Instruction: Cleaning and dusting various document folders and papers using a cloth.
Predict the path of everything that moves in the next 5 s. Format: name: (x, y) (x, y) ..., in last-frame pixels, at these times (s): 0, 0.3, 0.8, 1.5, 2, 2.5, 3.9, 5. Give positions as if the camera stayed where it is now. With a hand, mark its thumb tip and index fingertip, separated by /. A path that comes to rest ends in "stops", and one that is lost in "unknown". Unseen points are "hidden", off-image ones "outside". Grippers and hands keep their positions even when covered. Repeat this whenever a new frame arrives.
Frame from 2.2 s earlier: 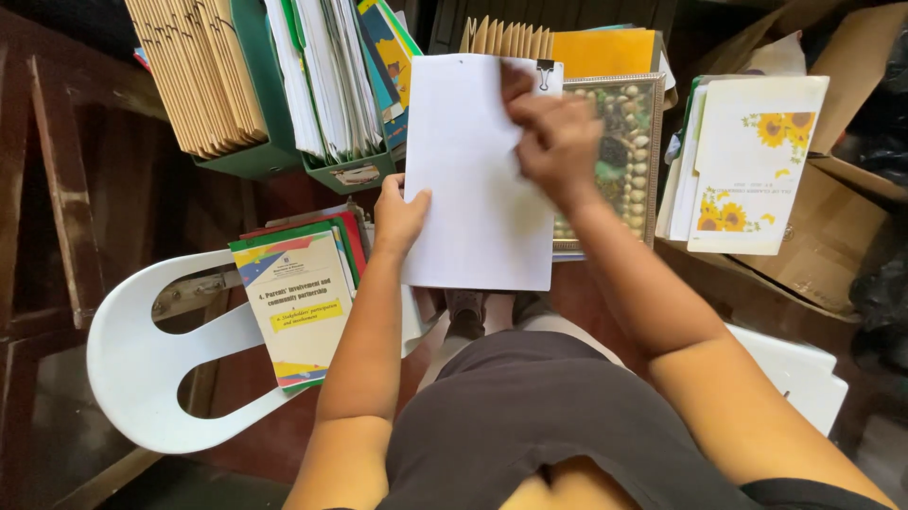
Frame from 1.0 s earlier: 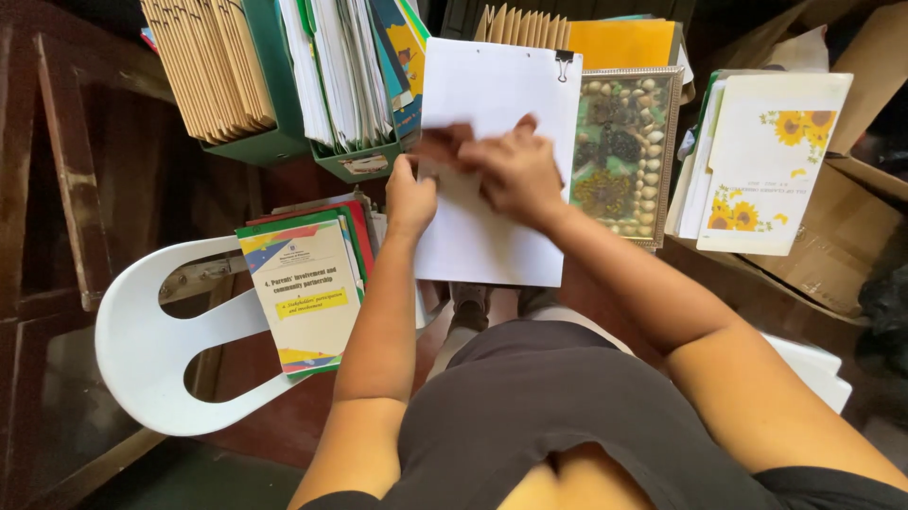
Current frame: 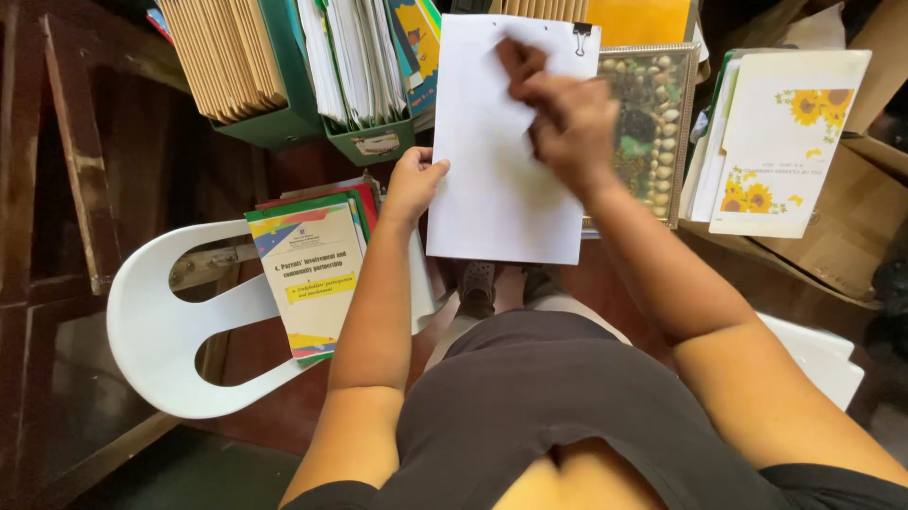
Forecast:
white paper stack with binder clip: (511, 140) (511, 136) (498, 124) (483, 124) (466, 113) (466, 106) (489, 83) (497, 106)
brown cloth: (525, 71) (510, 119) (453, 205) (429, 237) (539, 216) (503, 200) (586, 31) (571, 144)
left hand: (442, 164)/(438, 156) (443, 191)/(445, 174) (435, 161)/(435, 155) (419, 190)/(417, 185) (408, 196)/(408, 195) (460, 217)/(463, 163) (504, 172)/(494, 171) (440, 159)/(424, 134)
right hand: (537, 101)/(518, 91) (539, 137)/(522, 130) (465, 245)/(449, 218) (424, 266)/(419, 256) (555, 228)/(552, 219) (513, 212)/(507, 195) (595, 58)/(596, 32) (554, 120)/(571, 99)

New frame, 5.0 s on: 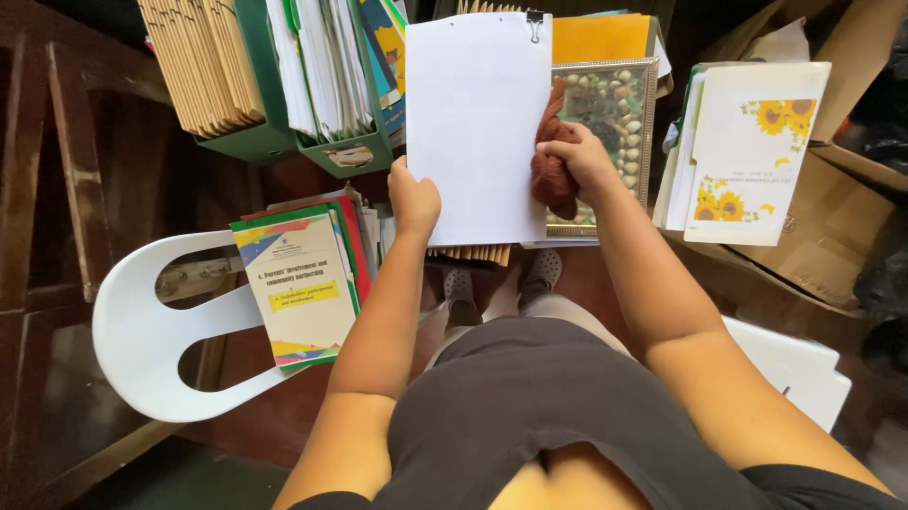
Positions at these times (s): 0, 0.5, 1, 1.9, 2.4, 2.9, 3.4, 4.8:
white paper stack with binder clip: (477, 130) (445, 160) (498, 138) (482, 176) (486, 180) (476, 183) (479, 183) (488, 166)
brown cloth: (550, 167) (512, 213) (462, 157) (620, 94) (522, 137) (519, 123) (593, 108) (573, 132)
left hand: (422, 183)/(406, 159) (400, 150)/(424, 116) (436, 192)/(443, 184) (445, 187)/(461, 169) (449, 195)/(459, 172) (414, 205)/(424, 191) (392, 209)/(404, 184) (388, 215)/(378, 186)
right hand: (533, 144)/(550, 123) (519, 227)/(519, 190) (475, 200)/(462, 167) (634, 131)/(632, 90) (517, 164)/(515, 141) (520, 159)/(506, 132) (605, 116)/(612, 90) (586, 108)/(591, 80)

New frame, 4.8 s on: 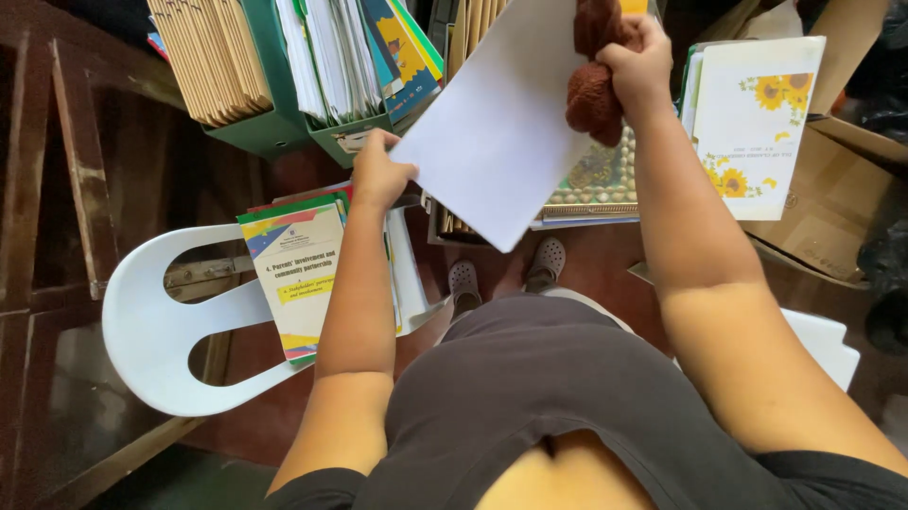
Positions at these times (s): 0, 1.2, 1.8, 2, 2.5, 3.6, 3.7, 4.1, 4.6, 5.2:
white paper stack with binder clip: (508, 120) (540, 128) (505, 109) (486, 69) (567, 112) (583, 137) (571, 145) (529, 169) (466, 233) (381, 299)
brown cloth: (594, 82) (649, 29) (579, 73) (505, 122) (588, 173) (678, 187) (668, 188) (616, 211) (565, 250) (477, 303)
left hand: (407, 175)/(395, 146) (463, 105)/(475, 84) (440, 101)/(433, 86) (450, 91)/(441, 80) (521, 73)/(507, 33) (509, 161)/(501, 104) (500, 167)/(491, 111) (462, 202)/(450, 148) (394, 258)/(384, 220) (325, 339)/(311, 304)
right hand: (608, 55)/(613, 25) (679, 42)/outside (593, 83)/(583, 58) (484, 164)/(515, 120) (591, 123)/(596, 93) (660, 150)/(671, 124) (646, 155)/(658, 126) (600, 181)/(605, 146) (547, 222)/(551, 187) (453, 286)/(452, 251)

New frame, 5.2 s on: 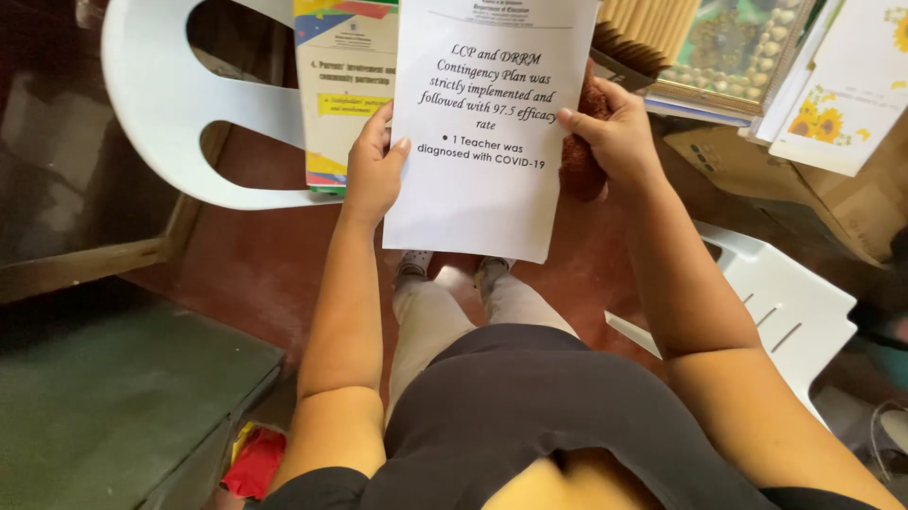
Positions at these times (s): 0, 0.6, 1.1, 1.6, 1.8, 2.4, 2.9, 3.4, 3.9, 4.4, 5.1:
white paper stack with binder clip: (485, 111) (338, 108) (329, 110) (333, 106) (318, 106) stops
brown cloth: (583, 149) (400, 137) (389, 132) (348, 61) (329, 66) (345, 93) (412, 105) (594, 141) (737, 154) (873, 121) (897, 108)
left hand: (403, 148)/(397, 103) (265, 141)/(259, 109) (260, 142)/(252, 111) (281, 131)/(264, 100) (288, 121)/(271, 84) (301, 137)/(289, 97) (363, 145)/(361, 102) (522, 170)/(538, 112) (635, 154)/(684, 86) (778, 135)/(814, 67) (826, 103)/(792, 80)
right hand: (565, 119)/(573, 81) (377, 111)/(392, 87) (365, 107)/(381, 87) (359, 85)/(346, 57) (341, 85)/(325, 61) (359, 108)/(343, 83) (430, 124)/(420, 99) (611, 169)/(611, 135) (742, 189)/(756, 152) (868, 155)/(892, 125) (902, 100)/outside

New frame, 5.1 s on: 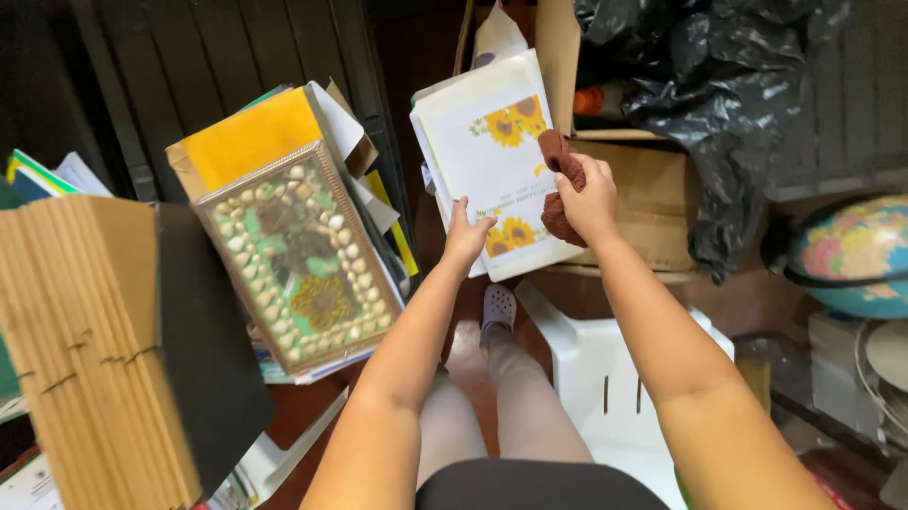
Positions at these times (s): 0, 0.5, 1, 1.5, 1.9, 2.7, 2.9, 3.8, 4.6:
brown cloth: (559, 184) (545, 170) (549, 190) (549, 219) (503, 282) (285, 447) (267, 440) (149, 379) outside
cream folders with sunflower cover: (499, 167) (503, 169) (505, 174) (501, 195) (449, 217) (256, 365) (226, 371) (110, 355) (119, 335)
left hand: (496, 219)/(465, 200) (483, 205)/(439, 194) (484, 206)/(448, 200) (479, 220)/(456, 220) (411, 257)/(396, 232) (187, 412)/(229, 327) (187, 412)/(196, 381) (3, 384)/outside outside
right hand: (555, 178)/(569, 157) (526, 190)/(570, 138) (534, 174)/(570, 160) (543, 212)/(561, 196) (490, 276)/(513, 242) (282, 460)/(253, 388) (264, 453)/(230, 385) (144, 366)/(152, 360) outside

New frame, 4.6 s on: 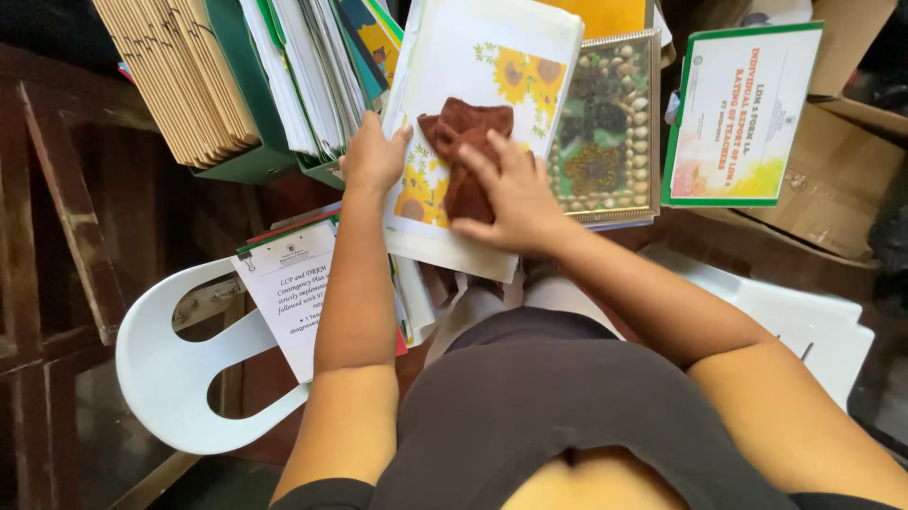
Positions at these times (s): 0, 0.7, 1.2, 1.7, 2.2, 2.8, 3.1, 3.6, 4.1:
brown cloth: (465, 149) (516, 53) (487, 47) (494, 85) (562, 79) (543, 106) (517, 128) (454, 160) (496, 145)
cream folders with sunflower cover: (477, 135) (509, 118) (518, 112) (515, 111) (511, 121) (511, 139) (523, 134) stops
left hand: (407, 127)/(382, 127) (500, 230)/(481, 157) (501, 198)/(503, 157) (517, 181)/(499, 163) (519, 215)/(500, 155) (525, 224)/(499, 173) (506, 225)/(485, 194) (489, 231)/(430, 193) (496, 224)/(429, 194)
right hand: (452, 228)/(462, 145) (519, 120)/(515, 62) (506, 104)/(491, 58) (517, 147)/(499, 100) (561, 141)/(561, 98) (542, 160)/(540, 127) (532, 177)/(517, 145) (480, 212)/(460, 172) (496, 202)/(495, 162)

